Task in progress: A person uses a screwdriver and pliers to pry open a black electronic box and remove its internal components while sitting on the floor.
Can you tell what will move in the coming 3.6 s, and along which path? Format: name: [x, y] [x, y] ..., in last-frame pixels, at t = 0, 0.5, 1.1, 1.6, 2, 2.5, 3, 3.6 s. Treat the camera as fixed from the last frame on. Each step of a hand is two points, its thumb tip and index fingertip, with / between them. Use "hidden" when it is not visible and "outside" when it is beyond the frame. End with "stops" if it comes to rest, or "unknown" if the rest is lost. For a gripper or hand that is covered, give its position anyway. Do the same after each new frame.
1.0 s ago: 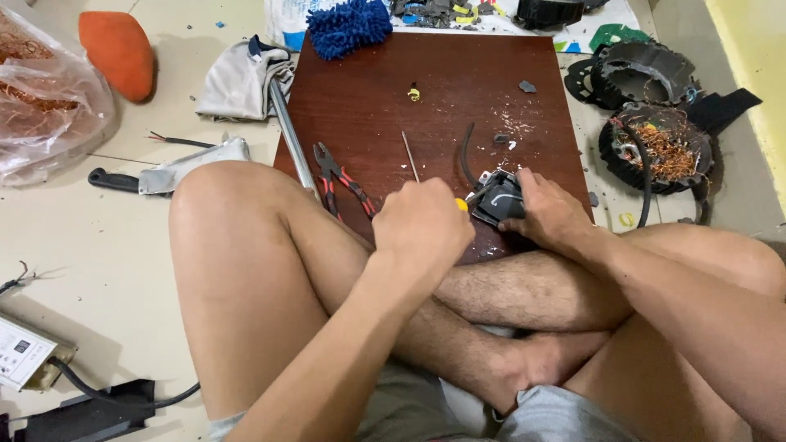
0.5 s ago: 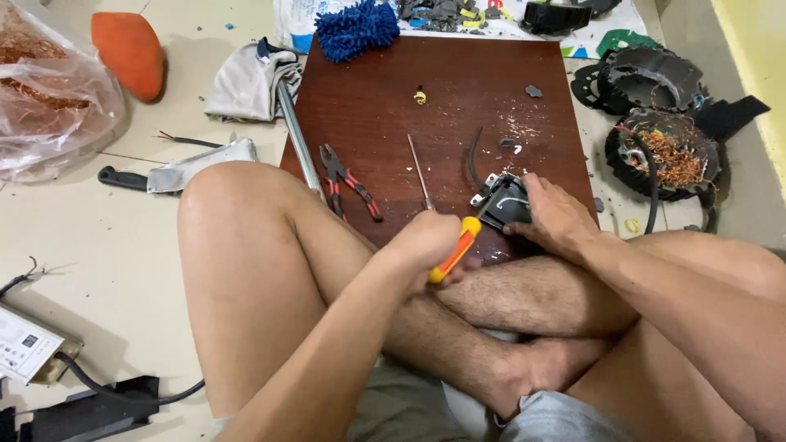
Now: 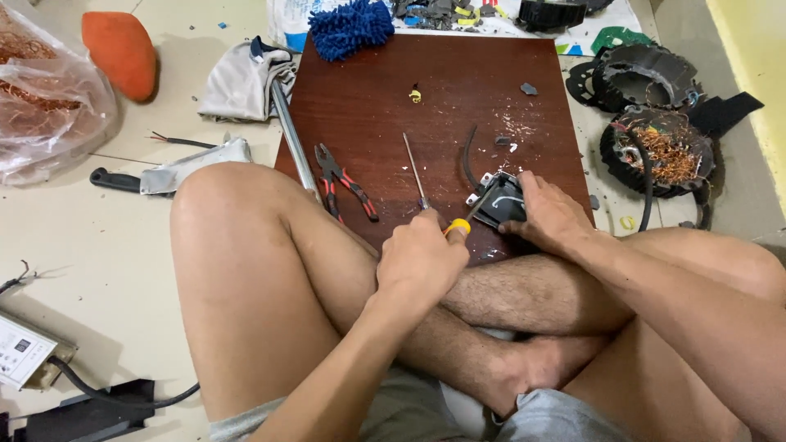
yellow and red handled screwdriver: [459, 226] [466, 219] [444, 226] [371, 160] [381, 147] stops
blue handled screwdriver: [419, 185] [419, 185] [419, 185] [419, 185] [433, 187] [464, 220] [468, 235] [479, 232]
left hand: [457, 235]/[442, 236] [460, 219]/[451, 223] [440, 237]/[434, 230] [379, 181]/[373, 171] [430, 220]/[421, 210] [448, 235]/[445, 234] [449, 251]/[454, 245] [451, 249]/[458, 242]
right hand: [504, 231]/[520, 187] [505, 229]/[522, 189] [507, 220]/[536, 184] [500, 217]/[535, 180] [489, 241]/[520, 195] [490, 226]/[519, 195] stops

